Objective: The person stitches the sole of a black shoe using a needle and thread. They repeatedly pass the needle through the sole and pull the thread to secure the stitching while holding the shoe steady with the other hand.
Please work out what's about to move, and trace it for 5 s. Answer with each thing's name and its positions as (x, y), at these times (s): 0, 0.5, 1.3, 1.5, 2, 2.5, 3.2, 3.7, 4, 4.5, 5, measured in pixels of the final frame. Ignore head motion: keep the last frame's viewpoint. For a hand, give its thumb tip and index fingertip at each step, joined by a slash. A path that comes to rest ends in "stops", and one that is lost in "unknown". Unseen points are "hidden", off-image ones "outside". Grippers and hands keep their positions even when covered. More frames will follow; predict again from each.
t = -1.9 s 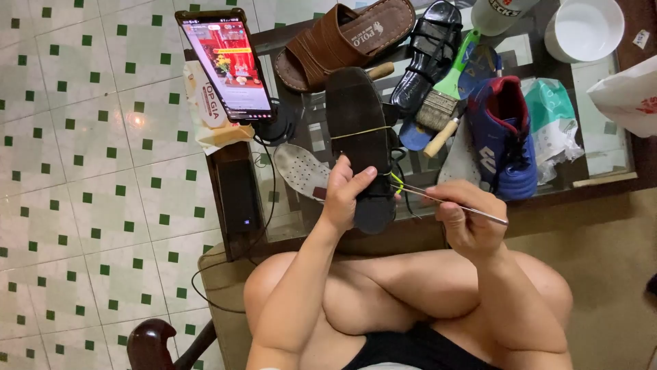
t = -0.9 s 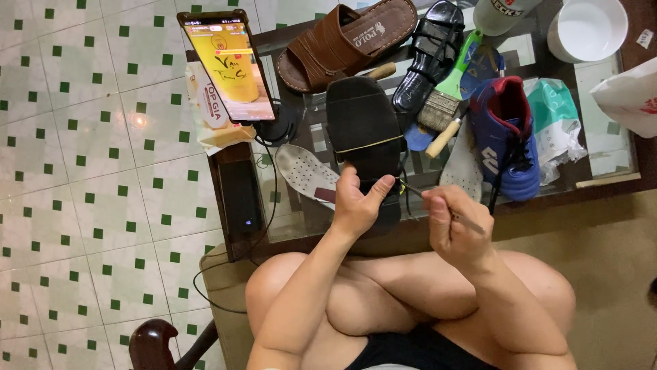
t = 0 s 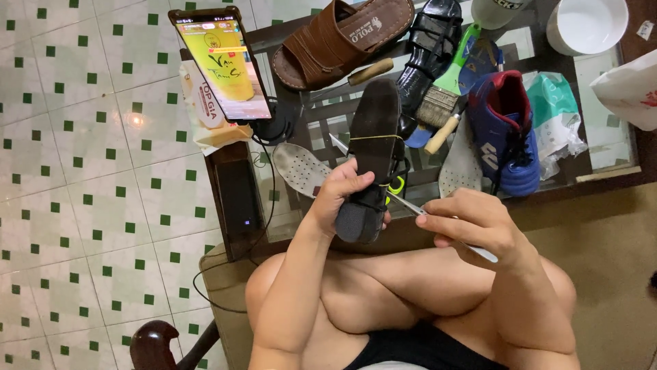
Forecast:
black sandal with rubber bands: (373, 156) (346, 143) (359, 145) (353, 144) (355, 147) (352, 145) (362, 150) (360, 149) (355, 146) (371, 157) (373, 159)
metal tweezers: (441, 226) (435, 222) (435, 187) (437, 214) (453, 212) (441, 212) (453, 192) (444, 186) (457, 205) (449, 229) (435, 226)
left hand: (372, 179)/(378, 168) (365, 172)/(360, 157) (378, 176)/(372, 159) (373, 171)/(369, 151) (378, 174)/(375, 155) (373, 178)/(369, 157) (387, 186)/(381, 167) (386, 185)/(379, 163) (383, 178)/(376, 158) (377, 180)/(379, 167) (376, 182)/(381, 167)
right hand: (435, 237)/(416, 221) (427, 231)/(410, 210) (448, 176)/(425, 181) (447, 231)/(426, 215) (452, 211)/(427, 201) (443, 214)/(424, 201) (460, 180)/(440, 189) (456, 171)/(439, 185) (467, 197)/(443, 199) (455, 249)/(430, 229) (436, 241)/(415, 223)

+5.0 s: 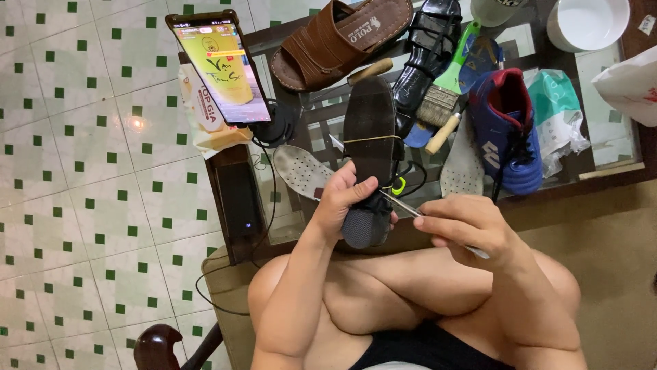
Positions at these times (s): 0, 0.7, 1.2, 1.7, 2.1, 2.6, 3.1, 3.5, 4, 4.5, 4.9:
black sandal with rubber bands: (371, 158) (363, 154) (371, 158) (373, 160) (368, 156) (379, 156) (386, 155) (382, 156) (393, 153) (440, 134) (423, 144)
metal tweezers: (434, 224) (442, 255) (435, 238) (427, 237) (416, 269) (486, 217) (493, 206) (542, 190) (572, 158) (567, 179) (552, 249)
left hand: (375, 181)/(380, 165) (375, 177)/(376, 166) (380, 183)/(381, 167) (382, 186)/(383, 171) (378, 185)/(380, 165) (386, 189)/(391, 165) (398, 185)/(399, 162) (390, 184)/(389, 164) (408, 184)/(400, 158) (452, 165)/(443, 148) (433, 171)/(430, 156)
right hand: (435, 240)/(414, 222) (444, 275)/(425, 256) (436, 258)/(418, 234) (429, 252)/(412, 234) (414, 281)/(404, 269) (478, 213)/(475, 218) (499, 213)/(459, 187) (532, 190)/(515, 170) (569, 144)/(544, 139) (556, 175)/(536, 160) (540, 264)/(506, 231)

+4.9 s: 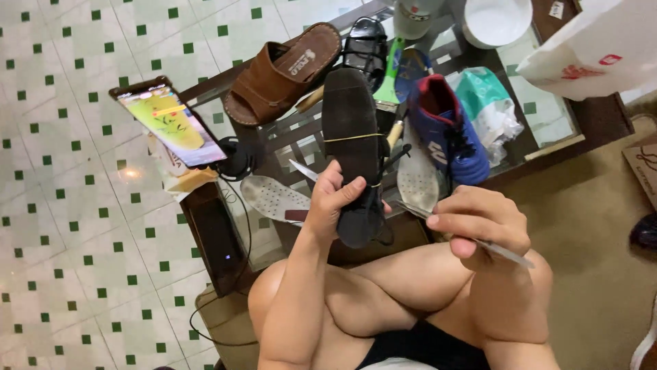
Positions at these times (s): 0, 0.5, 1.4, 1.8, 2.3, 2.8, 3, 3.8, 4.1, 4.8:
black sandal with rubber bands: (353, 154) (343, 164) (345, 162) (343, 161) (337, 162) (333, 161) (338, 162) (345, 165) (334, 162) (347, 164)
metal tweezers: (464, 233) (408, 245) (405, 267) (383, 325) (362, 349) (440, 302) (408, 263) (404, 255) (405, 263) (393, 246)
left hand: (365, 178)/(364, 164) (353, 186)/(356, 171) (358, 193)/(356, 174) (355, 194)/(351, 181) (352, 191)/(349, 172) (344, 189)/(350, 171) (344, 191)/(352, 174) (351, 193)/(352, 176) (346, 190)/(350, 171) (356, 190)/(356, 175)
right hand: (454, 249)/(427, 223) (399, 267)/(383, 239) (397, 279)/(386, 263) (379, 342)/(367, 326) (355, 350)/(361, 344) (433, 317)/(422, 305) (387, 269)/(388, 250) (392, 267)/(385, 250) (390, 274)/(386, 256) (381, 264)/(380, 242)

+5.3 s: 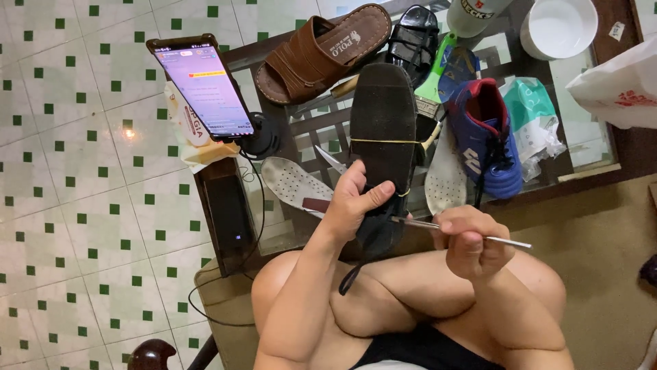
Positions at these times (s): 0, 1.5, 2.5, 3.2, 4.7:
black sandal with rubber bands: (383, 157) (428, 149) (457, 131) (459, 132) (408, 157)
metal tweezers: (464, 232) (456, 170) (481, 160) (484, 159) (447, 180)
left hand: (399, 186)/(398, 168) (230, 124)/(220, 117) (205, 115)/(170, 100) (214, 105)/(193, 100) (421, 187)/(408, 191)
right hand: (477, 237)/(443, 227) (433, 177)/(428, 186) (461, 165)/(455, 167) (462, 162)/(456, 161) (426, 183)/(425, 188)

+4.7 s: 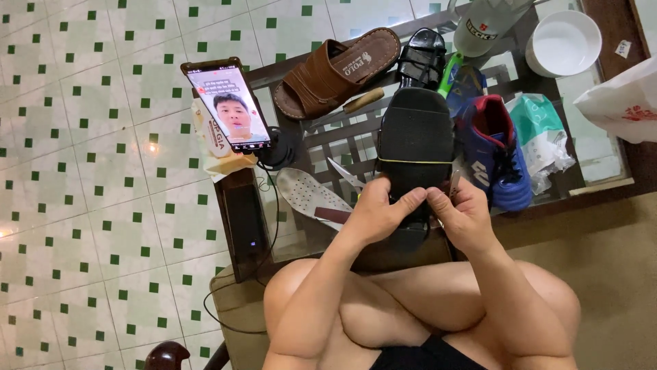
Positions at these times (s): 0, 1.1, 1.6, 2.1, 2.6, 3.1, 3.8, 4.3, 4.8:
black sandal with rubber bands: (414, 165) (348, 137) (363, 143) (366, 146) (372, 150) (378, 155) (373, 155) (378, 154) (390, 150)
metal tweezers: (453, 188) (414, 235) (455, 271) (471, 270) (474, 234) (450, 198) (432, 192) (438, 199) (441, 205)
left hand: (425, 193)/(415, 198) (343, 157)/(352, 141) (374, 170)/(368, 159) (372, 173)/(369, 162) (376, 175)/(368, 173) (380, 183)/(377, 165) (362, 174)/(366, 157) (382, 191)/(375, 153) (394, 180)/(383, 147)
right hand: (432, 191)/(432, 196) (403, 234)/(418, 250) (437, 253)/(437, 244) (448, 247)/(450, 244) (460, 228)/(461, 225) (426, 194)/(420, 180) (416, 182)/(408, 198) (422, 192)/(415, 191) (427, 196)/(421, 190)

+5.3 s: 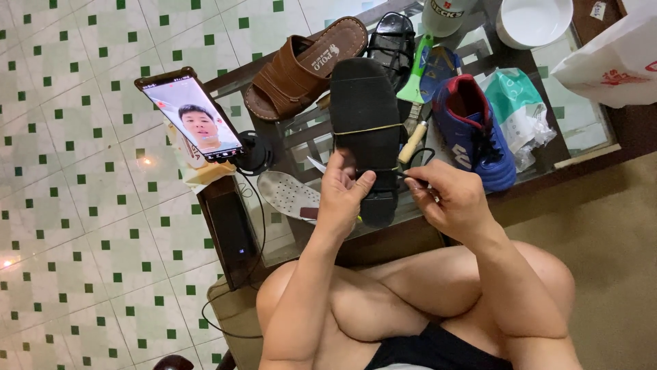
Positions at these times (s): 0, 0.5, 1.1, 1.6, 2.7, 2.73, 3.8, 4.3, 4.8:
black sandal with rubber bands: (366, 140) (379, 145) (377, 145) (366, 150) (365, 152) (365, 152) (380, 150) (362, 156) (358, 162)
metal tweezers: (426, 190) (419, 188) (419, 180) (468, 179) (444, 200) (434, 203) (417, 188) (456, 195) (443, 210)
left hand: (372, 172)/(357, 144) (388, 177)/(369, 146) (395, 179)/(369, 148) (375, 182)/(368, 154) (392, 195)/(368, 157) (392, 195)/(368, 158) (393, 186)/(371, 150) (387, 183)/(368, 159) (381, 186)/(368, 166)
right hand: (412, 181)/(405, 177) (419, 175)/(408, 178) (402, 165)/(408, 163) (467, 177)/(455, 171) (442, 198)/(429, 192) (429, 200)/(420, 190) (405, 175)/(406, 173) (442, 174)/(425, 158) (452, 232)/(426, 208)

